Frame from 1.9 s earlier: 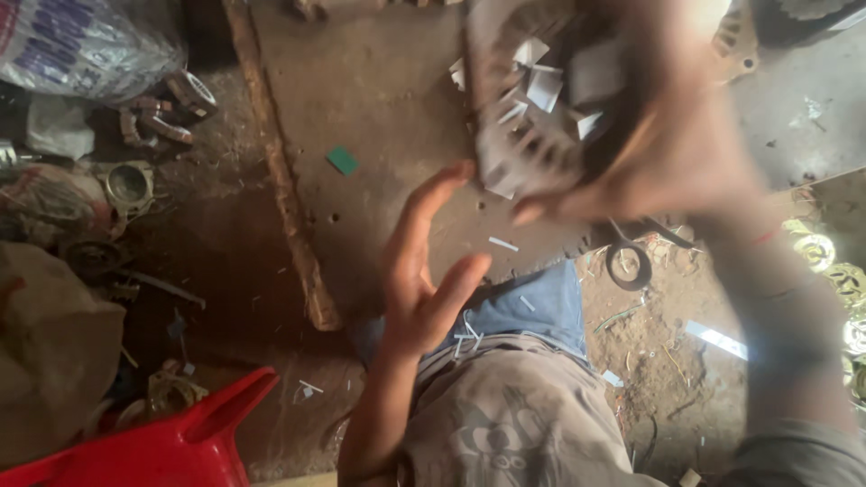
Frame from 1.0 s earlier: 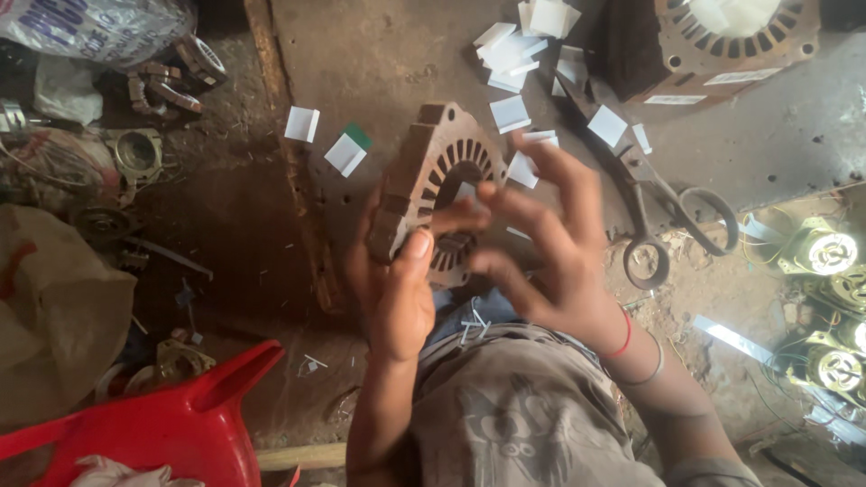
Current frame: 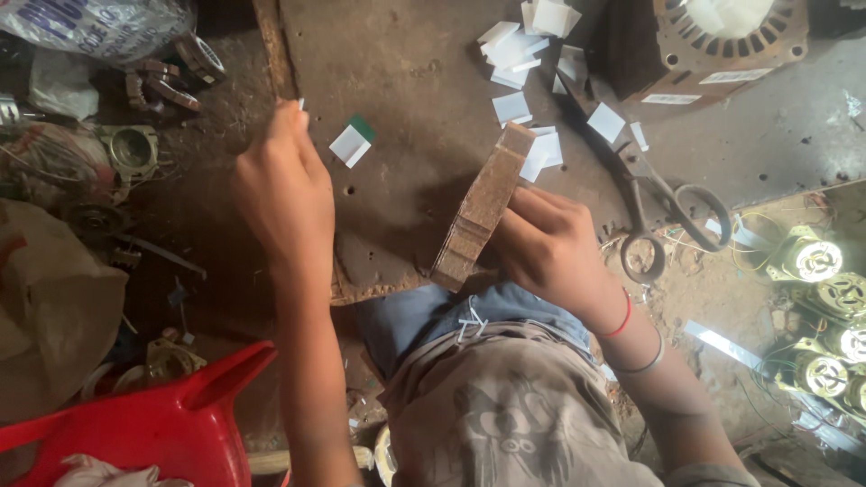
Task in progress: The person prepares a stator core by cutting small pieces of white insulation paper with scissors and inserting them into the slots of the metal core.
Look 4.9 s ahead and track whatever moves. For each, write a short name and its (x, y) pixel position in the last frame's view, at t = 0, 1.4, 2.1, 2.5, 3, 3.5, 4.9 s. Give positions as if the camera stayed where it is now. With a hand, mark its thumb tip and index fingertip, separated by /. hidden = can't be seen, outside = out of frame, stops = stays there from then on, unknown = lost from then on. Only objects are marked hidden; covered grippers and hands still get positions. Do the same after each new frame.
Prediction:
thin slotted metal stator core: (483, 206) (372, 209) stops
large metal scissors: (632, 162) (632, 162) (632, 162) (632, 162) (643, 170) (643, 177) (625, 248)
white folded insulation paper piece: (606, 123) (602, 118) (578, 107) (579, 93) stops
left hand: (297, 114)/(290, 97) (361, 117)/(349, 119) (327, 103)/(315, 156) (392, 22)/(374, 85) outside/(587, 3) unknown
right hand: (501, 236)/(490, 221) (590, 155)/(602, 131) (576, 151)/(576, 116) (623, 166)/(630, 139) (689, 228)/(689, 203) (668, 263)/(678, 222) (674, 336)/(611, 274)

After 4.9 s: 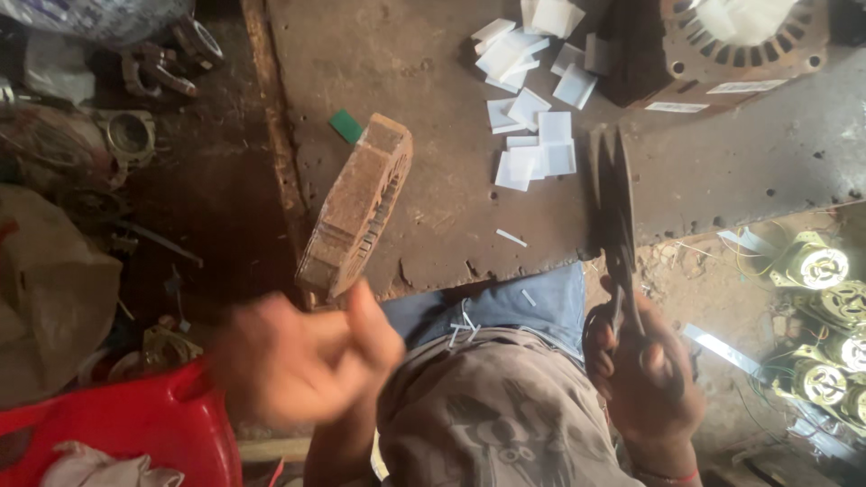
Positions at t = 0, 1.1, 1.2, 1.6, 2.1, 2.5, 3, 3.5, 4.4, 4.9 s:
large metal scissors: (620, 257) (570, 318) (572, 318) (569, 325) (568, 310) (587, 316) (576, 326) (574, 309) hidden hidden
white folded insulation paper piece: (514, 170) (532, 176) (531, 184) (542, 223) (546, 212) hidden hidden hidden hidden hidden
white folded insulation paper piece: hidden hidden hidden (530, 180) (530, 180) (517, 181) (555, 221) (554, 204) (567, 212) (563, 209)
left hand: (430, 247)/(357, 226) (512, 174)/(520, 150) (512, 179)/(523, 160) (528, 225)/(539, 201) (538, 220)/(549, 191) (521, 187)/(521, 165) (542, 227)/(553, 202) (542, 212)/(554, 190) (554, 205)/(561, 190) (553, 205)/(557, 191)
right hand: (665, 350)/(607, 282) (596, 397)/(556, 358) (599, 396)/(555, 358) (585, 401)/(553, 362) (549, 389)/(561, 360) (582, 392)/(563, 351) (584, 399)/(555, 358) (553, 371)/(564, 351) (827, 125)/(776, 169) (807, 128)/(753, 174)

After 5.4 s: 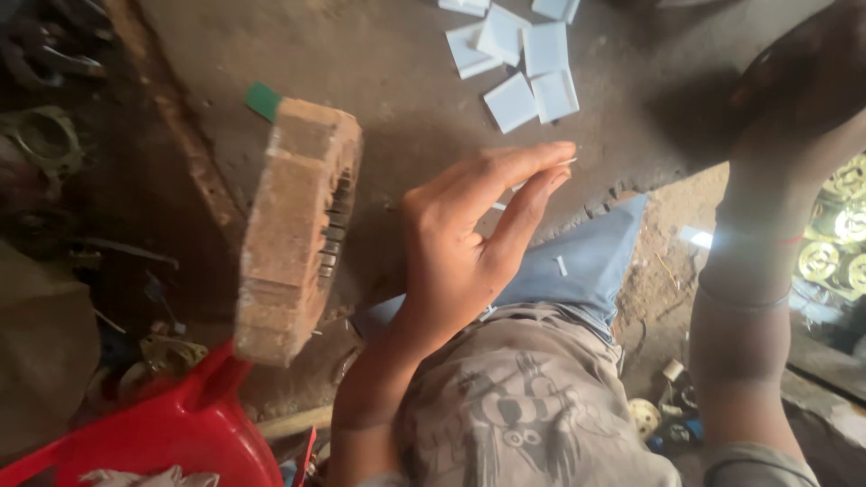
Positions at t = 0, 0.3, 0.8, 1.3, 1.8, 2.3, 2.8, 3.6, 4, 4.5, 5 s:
white folded insulation paper piece: (566, 162) (559, 164) (528, 149) (515, 152) (539, 169) (531, 150) (487, 128) stops
left hand: (553, 173)/(551, 156) (553, 170)/(551, 153) (538, 168)/(545, 135) (529, 158)/(536, 130) (535, 155)/(543, 129) (534, 155)/(536, 131) (531, 323)/(534, 320) (434, 159)/(428, 149) (439, 171)/(435, 163) (472, 212)/(469, 202) (529, 321)/(534, 312)
right hand: (843, 28)/(770, 79) (846, 27)/(769, 76) (857, 43)/outside outside (857, 28)/(864, 36) (864, 21)/(863, 34) (847, 46)/(845, 56) (845, 49)/(832, 56) (827, 8)/(853, 30) outside/(829, 5) (844, 67)/outside

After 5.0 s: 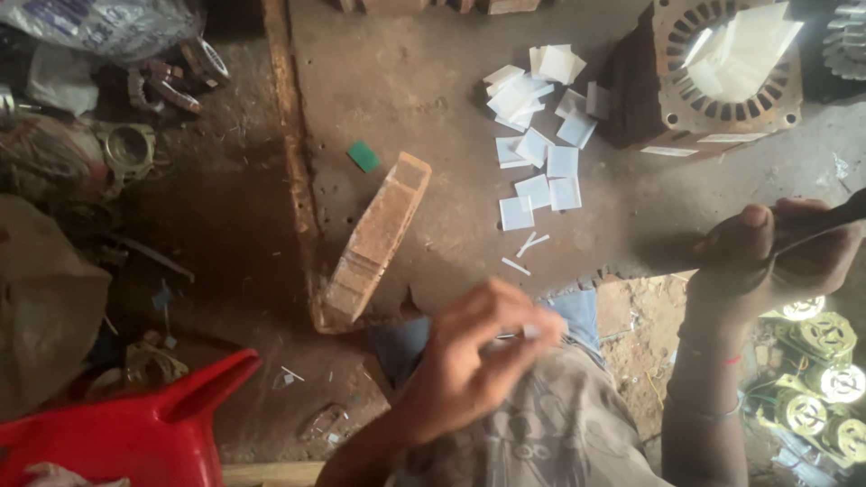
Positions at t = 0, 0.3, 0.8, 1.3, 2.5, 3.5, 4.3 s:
large metal scissors: (825, 219) (812, 199) (546, 336) (551, 347) (554, 351) (587, 326) (628, 294)
white folded insulation paper piece: (530, 330) (490, 219) (504, 237) (516, 260) (515, 259) (470, 73) (470, 73)
left hand: (549, 333)/(554, 323) (488, 231)/(491, 204) (487, 234)/(500, 210) (501, 263)/(509, 243) (503, 268)/(511, 245) (470, 241)/(483, 209) (509, 214)/(527, 163)
right hand: (763, 199)/(789, 212) (738, 199)/(765, 203) (597, 416)/(545, 386) (553, 401)/(538, 380) (566, 422)/(539, 384) (548, 385)/(560, 358) (578, 330)/(594, 319)

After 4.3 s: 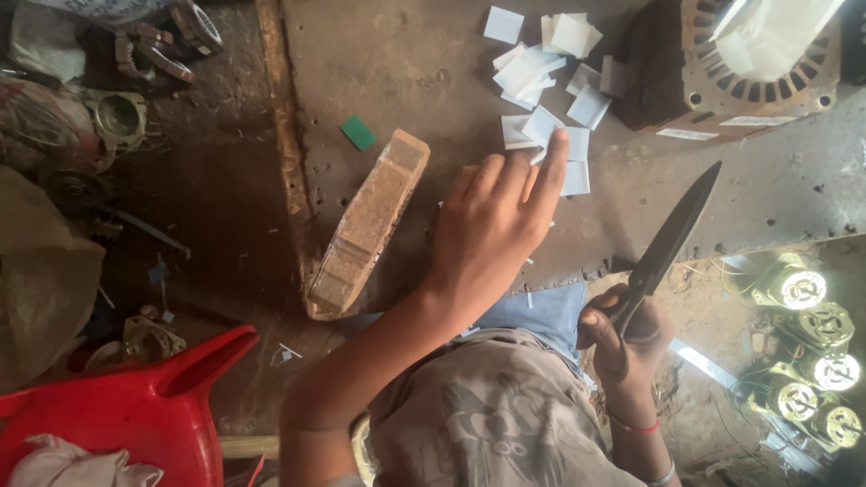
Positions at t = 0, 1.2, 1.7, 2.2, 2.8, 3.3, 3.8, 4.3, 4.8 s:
large metal scissors: (641, 281) (581, 331) (595, 320) (571, 331) (578, 331) (568, 315) (647, 302) (592, 322) (583, 335)
white folded insulation paper piece: (575, 179) (575, 179) (575, 179) (575, 179) (575, 179) (575, 179) (583, 174) (584, 203) (583, 241)
left hand: (532, 190)/(559, 134) (562, 241)/(575, 219) (543, 214)/(531, 190) (539, 226)/(551, 200) (553, 250)/(567, 227) (545, 228)/(554, 211) (580, 194)/(565, 164) (577, 207)/(562, 203) (571, 246)/(588, 220)
right hand: (587, 315)/(602, 305) (571, 401)/(554, 357) (587, 390)/(563, 350) (583, 403)/(550, 363) (578, 401)/(554, 359) (552, 384)/(550, 354) (592, 345)/(605, 316) (602, 396)/(560, 340) (592, 405)/(553, 358)

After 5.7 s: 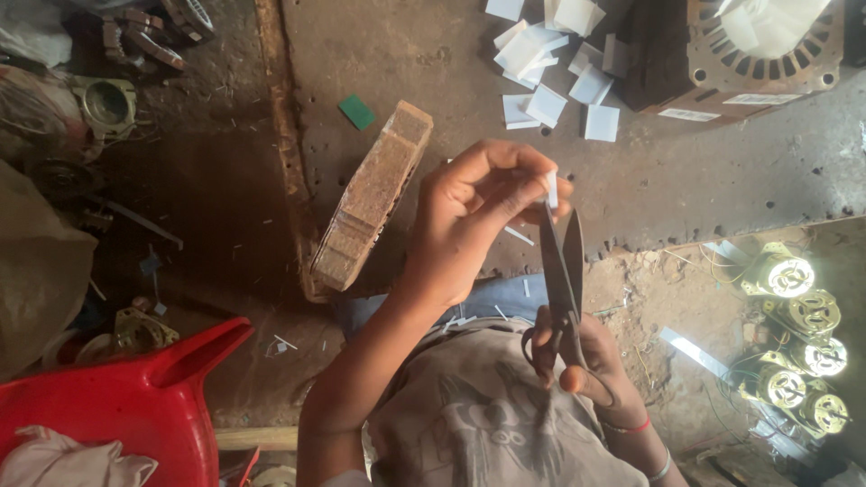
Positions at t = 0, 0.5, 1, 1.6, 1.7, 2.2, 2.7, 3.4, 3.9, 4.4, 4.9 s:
large metal scissors: (566, 311) (569, 314) (600, 291) (597, 297) (584, 301) (578, 315) (582, 321) (567, 324) (572, 315) (564, 304) (657, 130)
white folded insulation paper piece: (549, 189) (570, 219) hidden hidden hidden hidden hidden hidden hidden hidden hidden
white folded insulation paper piece: (601, 123) (601, 123) (601, 123) (619, 168) (622, 176) (580, 217) (589, 230) (549, 198) (567, 217) (564, 207) (482, 218)
left hand: (543, 183)/(554, 165) (559, 222)/(571, 198) (543, 171)/(552, 130) (627, 140)/(639, 116) (626, 162)/(642, 143) (565, 208)/(586, 188) (576, 233)/(592, 213) (544, 183)/(554, 167) (556, 217)/(571, 198) (554, 204)/(571, 185) (480, 224)/(486, 197)
right hand: (575, 382)/(542, 341) (565, 377)/(544, 342) (566, 348)/(563, 315) (578, 360)/(559, 321) (584, 369)/(553, 329) (578, 381)/(548, 345) (581, 384)/(555, 353) (567, 393)/(543, 352) (575, 385)/(544, 346) (534, 362)/(543, 339) (664, 220)/(672, 193)

